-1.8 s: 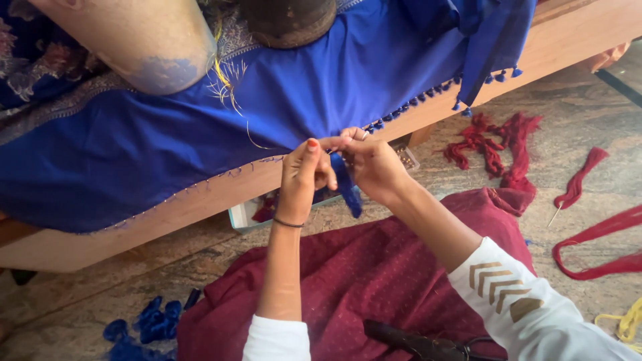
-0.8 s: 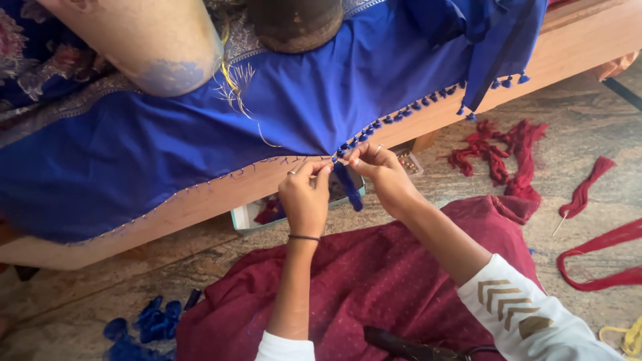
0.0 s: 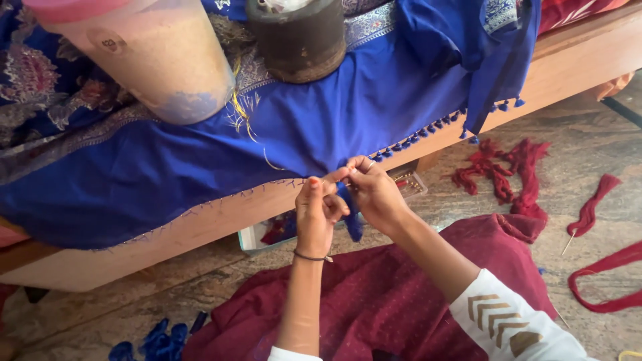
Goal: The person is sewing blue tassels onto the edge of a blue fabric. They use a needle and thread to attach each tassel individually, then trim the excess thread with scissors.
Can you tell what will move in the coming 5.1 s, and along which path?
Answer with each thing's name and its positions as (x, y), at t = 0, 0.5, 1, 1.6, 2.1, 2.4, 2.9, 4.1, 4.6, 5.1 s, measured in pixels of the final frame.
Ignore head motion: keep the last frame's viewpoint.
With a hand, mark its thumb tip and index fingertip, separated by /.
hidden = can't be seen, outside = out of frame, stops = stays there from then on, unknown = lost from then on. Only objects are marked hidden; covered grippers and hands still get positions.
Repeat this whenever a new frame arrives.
blue thread bundle: (351, 213) (361, 209) (351, 208) (368, 220) (359, 210) (348, 209) (351, 223) (348, 227) (342, 230) (351, 236)
large black-handled scissors: outside outside outside outside outside outside outside (444, 293) (408, 273) (405, 274)
dark brown comb: (393, 352) (393, 352) (393, 352) (393, 352) (393, 352) (393, 352) (420, 322) (449, 341) stops
left hand: (311, 179)/(332, 184) (339, 185)/(334, 185) (329, 184)/(329, 180) (344, 172)/(355, 183) (334, 174)/(345, 182) (340, 190)/(326, 171) (352, 190)/(327, 190) (314, 196)/(319, 196) (314, 204)/(317, 205) (317, 205)/(321, 206)
right hand: (352, 167)/(352, 166) (353, 168)/(353, 167) (362, 166)/(363, 165) (362, 168)/(361, 164) (360, 172)/(359, 171) (399, 299)/(405, 292) (438, 333)/(442, 329) (447, 326)/(447, 319) (425, 289)/(424, 294) (413, 290)/(421, 296)

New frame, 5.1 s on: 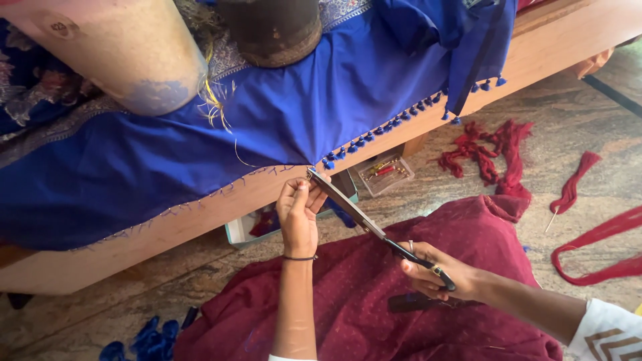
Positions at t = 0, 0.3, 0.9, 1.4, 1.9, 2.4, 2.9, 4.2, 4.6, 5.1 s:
blue thread bundle: (339, 213) (338, 209) (326, 186) (329, 202) (335, 208) (332, 205) (332, 209) (343, 209) (338, 203) (349, 216)
large black-handled scissors: (393, 245) (391, 241) (419, 215) (417, 182) (405, 170) (400, 168) (399, 169) (435, 181) (466, 345) hidden
left hand: (303, 183)/(307, 184) (304, 180)/(306, 182) (312, 162)/(313, 158) (318, 170)/(328, 172) (319, 177)/(331, 175) (319, 179)/(329, 176) (317, 176)/(328, 176) (324, 180)/(331, 183) (326, 186)/(337, 184) (315, 186)/(328, 183)
right hand: (403, 263)/(411, 269) (405, 260)/(412, 266) (428, 234)/(435, 240) (432, 211)/(446, 200) (424, 199)/(423, 168) (419, 197)/(421, 168) (418, 200)/(432, 170) (443, 218)/(466, 195) (492, 355)/(484, 332) (374, 257)/(378, 251)

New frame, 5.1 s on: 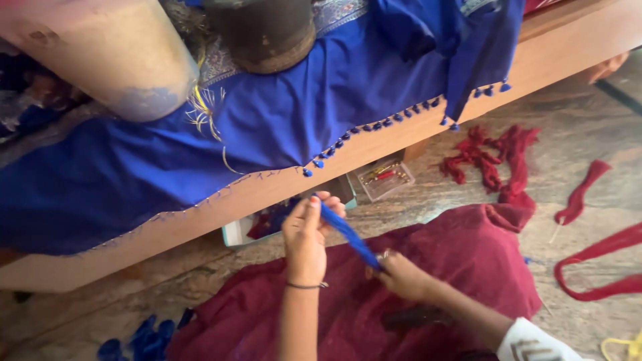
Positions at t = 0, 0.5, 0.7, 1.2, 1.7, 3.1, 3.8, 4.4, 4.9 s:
blue thread bundle: (347, 233) (389, 273) (390, 261) (362, 266) (391, 247) (405, 261) (406, 262) (399, 255) (380, 240)
sewing needle: hidden hidden (420, 320) (361, 334) (437, 294) (436, 310) (425, 299) (416, 290) (350, 203)
left hand: (311, 199)/(326, 196) (297, 215)/(297, 213) (301, 214)/(297, 218) (298, 172)/(303, 169) (299, 165)/(307, 163) (310, 167)/(317, 166) (329, 168)/(326, 164) (319, 172)/(321, 166) (315, 177)/(314, 175)
right hand: (373, 273)/(377, 267) (405, 291)/(402, 293) (399, 285)/(396, 291) (348, 290)/(347, 298) (409, 262)/(412, 267) (445, 183)/(443, 183) (431, 315)/(428, 312) (428, 284)/(427, 285) (363, 221)/(359, 217)

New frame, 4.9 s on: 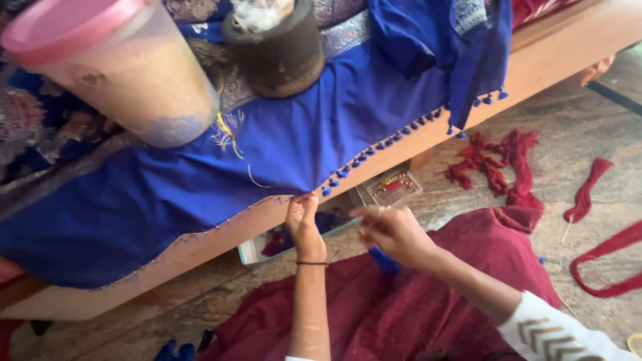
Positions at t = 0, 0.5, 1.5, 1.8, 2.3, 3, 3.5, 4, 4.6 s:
blue thread bundle: (383, 259) (330, 213) (328, 213) (328, 211) (328, 211) (334, 227) (344, 228) (335, 213) (328, 228)
sewing needle: (349, 223) (316, 192) (313, 192) (312, 191) (312, 191) (313, 192) hidden hidden hidden
left hand: (313, 197)/(312, 195) (313, 197)/(314, 196) (314, 198)/(313, 199) (314, 199)/(311, 201) (314, 199)/(310, 200) (315, 196)/(311, 199) (316, 197)/(308, 190) (320, 197)/(324, 182) (313, 182)/(326, 179)
right hand: (365, 239)/(360, 236) (327, 192)/(322, 186) (329, 188)/(324, 185) (330, 188)/(323, 185) (331, 186)/(323, 183) (321, 192)/(319, 192) (321, 188)/(316, 185) (329, 176)/(324, 177) (308, 170)/(305, 169)

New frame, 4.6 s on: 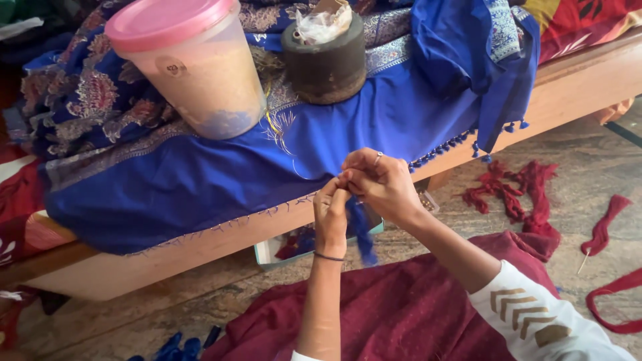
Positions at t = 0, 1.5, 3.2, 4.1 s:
blue thread bundle: (360, 229) (355, 236) (351, 124) (351, 254)
left hand: (346, 184)/(358, 183) (345, 190)/(359, 188) (351, 206)/(362, 205) (339, 211)/(332, 221)

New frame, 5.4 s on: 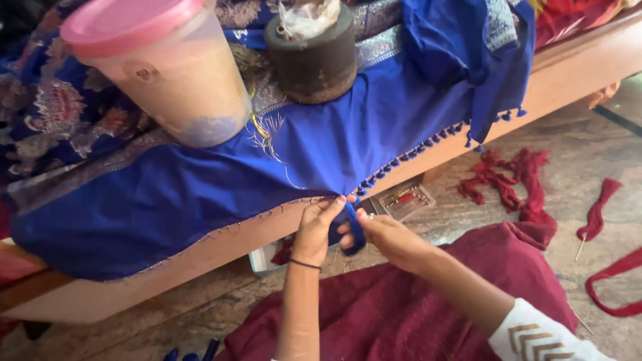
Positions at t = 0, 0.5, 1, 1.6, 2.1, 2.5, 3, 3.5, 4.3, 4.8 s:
blue thread bundle: (355, 227) (373, 226) (361, 252) (353, 239) (338, 216) (347, 234) (343, 216) (353, 240) (350, 233) (347, 234)
dark brown comb: hidden hidden hidden hidden hidden (442, 341) (442, 341) (409, 282) (367, 209) (408, 264)
left hand: (341, 201)/(352, 203) (342, 203)/(342, 199) (338, 202)/(349, 200) (339, 211)/(339, 200) (334, 197)/(339, 193) (335, 200)/(345, 199) (330, 197)/(342, 195) (332, 199)/(344, 200) (337, 202)/(342, 204) (335, 204)/(347, 207)
right hand: (360, 215)/(346, 230) (391, 241)/(381, 255) (360, 248)/(358, 257) (337, 200)/(335, 205) (341, 206)/(338, 203) (394, 289)/(387, 274) (410, 261)/(392, 252) (387, 212)/(371, 200) (377, 202)/(367, 205) (405, 268)/(399, 269)

